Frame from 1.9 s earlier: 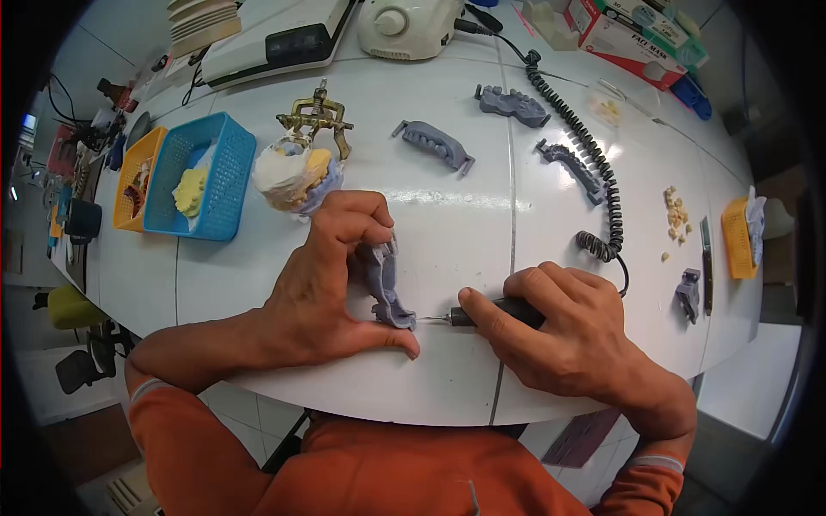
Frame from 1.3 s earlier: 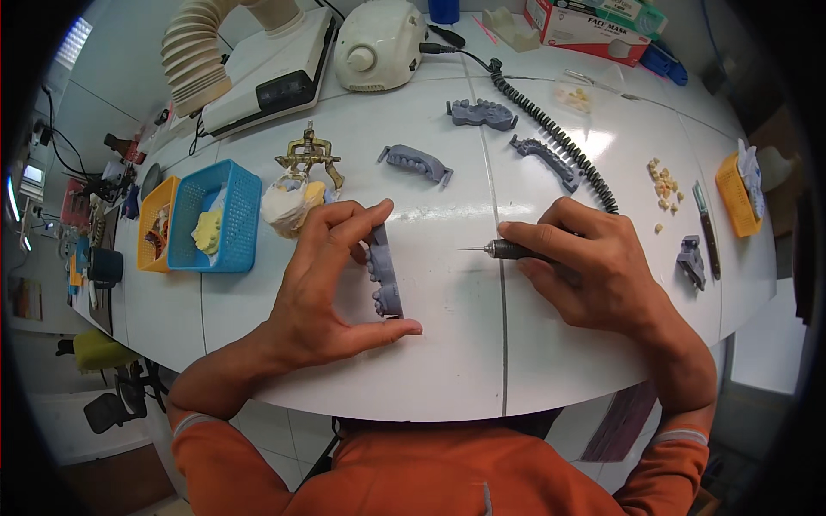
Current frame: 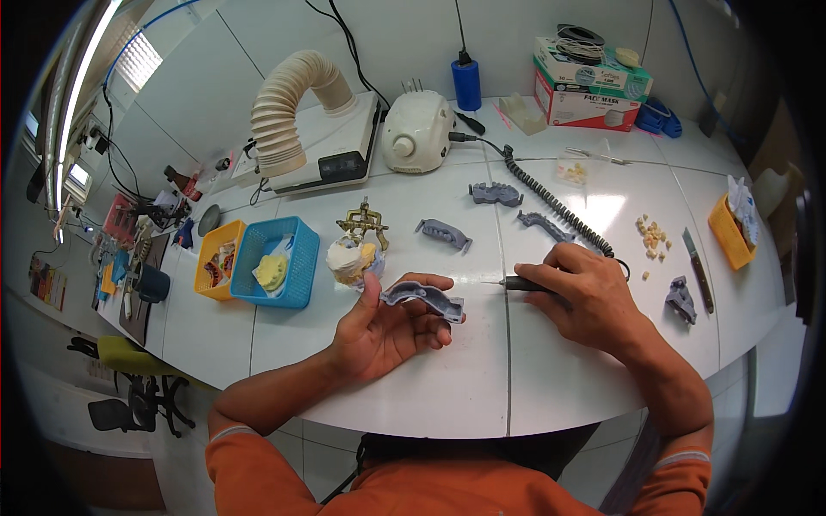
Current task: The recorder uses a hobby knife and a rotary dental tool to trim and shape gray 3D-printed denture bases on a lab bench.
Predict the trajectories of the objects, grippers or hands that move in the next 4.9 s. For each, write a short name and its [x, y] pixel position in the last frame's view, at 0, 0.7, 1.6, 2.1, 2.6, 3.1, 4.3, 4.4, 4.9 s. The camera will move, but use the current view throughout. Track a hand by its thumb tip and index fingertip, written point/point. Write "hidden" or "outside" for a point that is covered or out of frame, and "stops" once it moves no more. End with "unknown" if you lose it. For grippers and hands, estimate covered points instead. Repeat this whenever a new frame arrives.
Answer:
gray 3D-printed denture base: [423, 297] [464, 336] [478, 336] [478, 332] [480, 332] [478, 331] [431, 333] [429, 332] [445, 341]
left hand: [358, 267]/[445, 278] [430, 337]/[461, 316] [446, 364]/[456, 334] [445, 357]/[455, 331] [447, 362]/[456, 332] [448, 359]/[455, 331] [434, 345]/[435, 319] [433, 341]/[435, 316] [447, 355]/[452, 329]
right hand: [531, 301]/[522, 275] [472, 353]/[477, 308] [507, 313]/[491, 315] [532, 322]/[493, 303] [529, 329]/[491, 304] [523, 335]/[490, 308] [637, 166]/[630, 151] [618, 158]/[611, 142] [630, 168]/[622, 161]

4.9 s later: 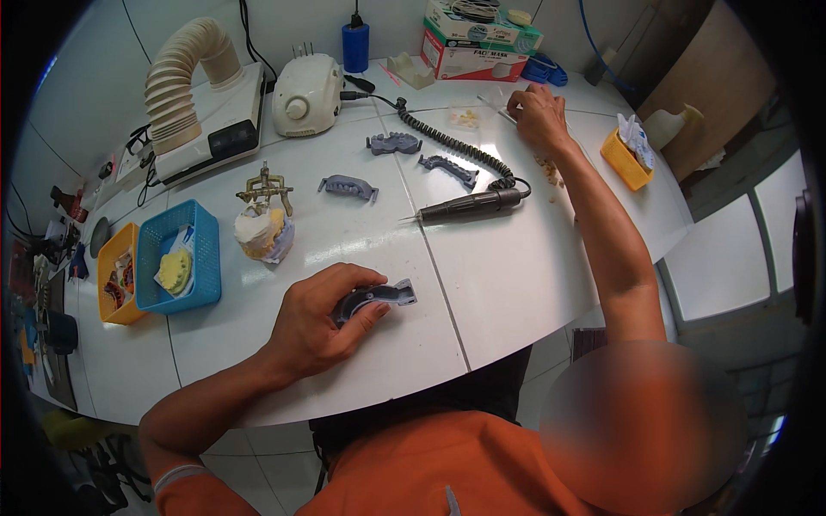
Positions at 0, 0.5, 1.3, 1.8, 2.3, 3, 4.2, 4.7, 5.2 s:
gray 3D-printed denture base: [376, 297] [375, 309] stops
silver hobby knife: [499, 111] [510, 127] [535, 266] [495, 307] [483, 328] [481, 337] [477, 336] [485, 341] [477, 344]
left hand: [382, 310]/[379, 283] [382, 320]/[382, 295] [381, 323]/[387, 295] [384, 332]/[381, 288] [383, 329]/[376, 301] stops
right hand: [520, 114]/[511, 109] [514, 117]/[518, 109] [523, 269]/[532, 255] [481, 314]/[477, 304] [456, 331]/[449, 318] [449, 336]/[444, 325] [442, 331]/[438, 321] [446, 337]/[444, 324] [448, 342]/[443, 323]

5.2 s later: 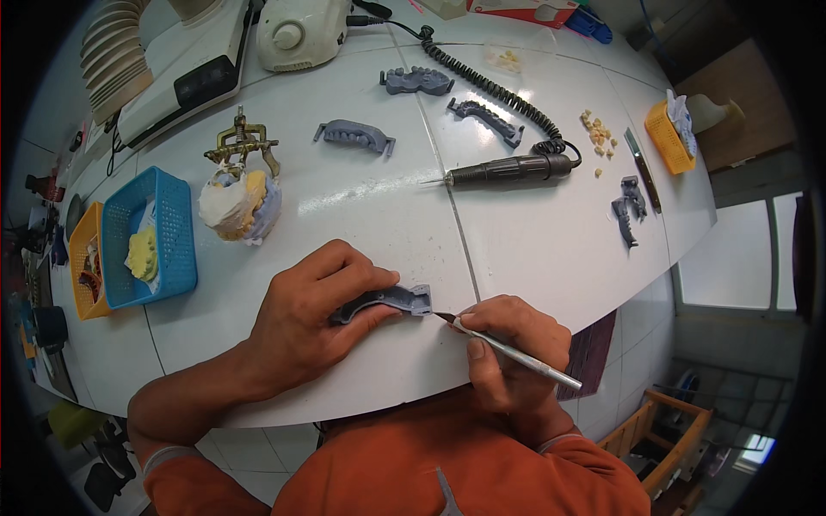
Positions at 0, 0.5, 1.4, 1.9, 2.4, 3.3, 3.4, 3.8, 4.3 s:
gray 3D-printed denture base: [383, 299] [383, 300] [384, 300] [384, 300] [385, 300] [401, 307] [403, 302] [412, 315] [417, 315]
silver hobby knife: [508, 351] [510, 344] [520, 332] [507, 340] [506, 339] [517, 335] [512, 339] [516, 343] [516, 349]
left hand: [390, 320]/[391, 282] [388, 320]/[388, 283] [387, 319]/[386, 283] [388, 321]/[386, 283] [388, 319]/[386, 284] [386, 321]/[406, 283] [384, 317]/[407, 280] [395, 323]/[430, 289] [383, 313]/[423, 296]
right hand: [470, 338]/[468, 318] [469, 332]/[464, 318] [478, 327]/[470, 312] [466, 331]/[457, 311] [464, 329]/[456, 310] [463, 328]/[462, 318] [465, 332]/[464, 319] [472, 333]/[465, 319] [460, 363]/[460, 333]

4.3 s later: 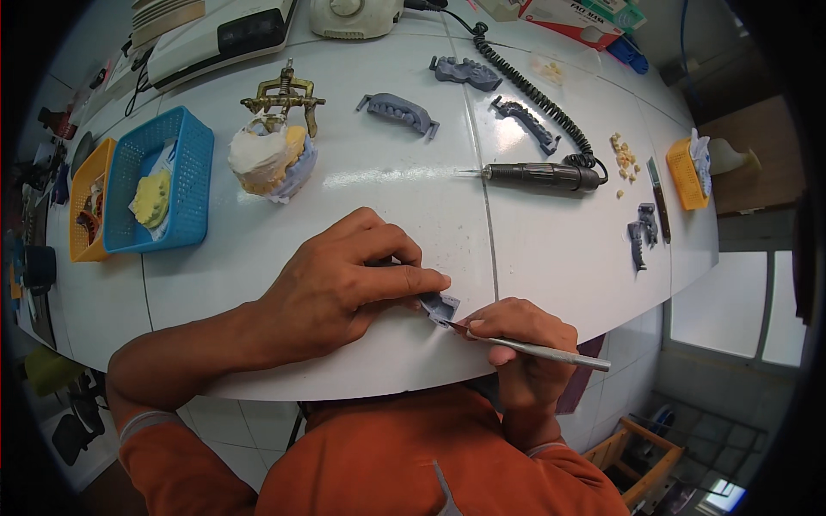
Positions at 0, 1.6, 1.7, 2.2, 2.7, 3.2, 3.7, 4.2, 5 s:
silver hobby knife: [530, 348] [530, 361] [530, 361] [529, 359] [526, 359] [525, 374] [535, 357] [540, 341] [534, 333]
left hand: [396, 297]/[442, 285] [394, 296]/[443, 285] [394, 296]/[442, 285] [392, 296]/[441, 285] [393, 296]/[439, 283] [407, 304]/[436, 280] stops
right hand: [475, 355]/[475, 326] [466, 356]/[471, 336] [465, 355]/[471, 335] [463, 353]/[467, 335] [459, 349]/[464, 335] [466, 369]/[463, 341] [485, 353]/[480, 338] [496, 327]/[496, 302] [478, 330]/[480, 305]

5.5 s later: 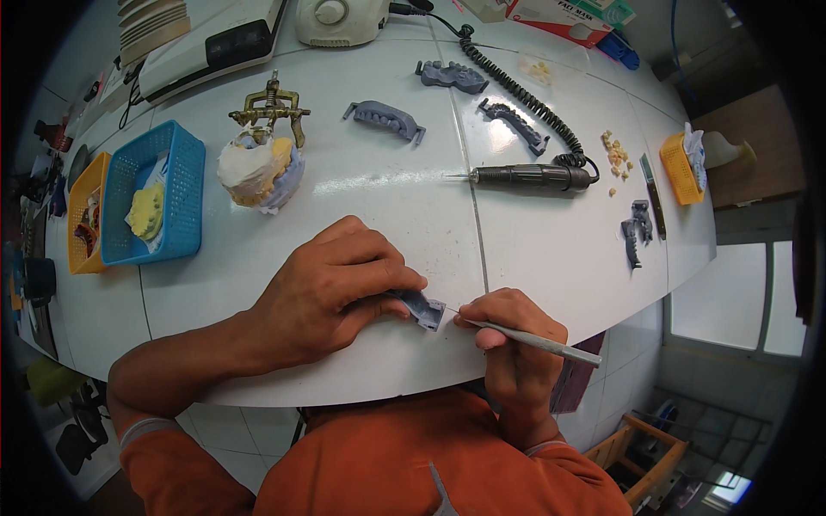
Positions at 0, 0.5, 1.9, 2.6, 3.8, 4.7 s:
right hand: [458, 331]/[468, 310] [458, 336]/[469, 313] [465, 335]/[468, 314] [449, 336]/[463, 320] [466, 335]/[473, 319] [477, 335]/[473, 315]

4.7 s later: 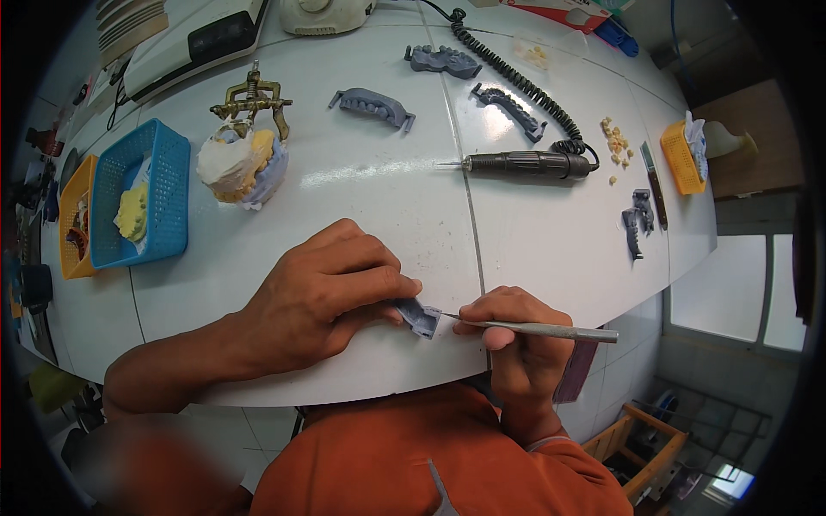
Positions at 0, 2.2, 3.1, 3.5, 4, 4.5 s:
silver hobby knife: [533, 329] hidden [522, 329] [524, 333] [521, 333] [518, 345]

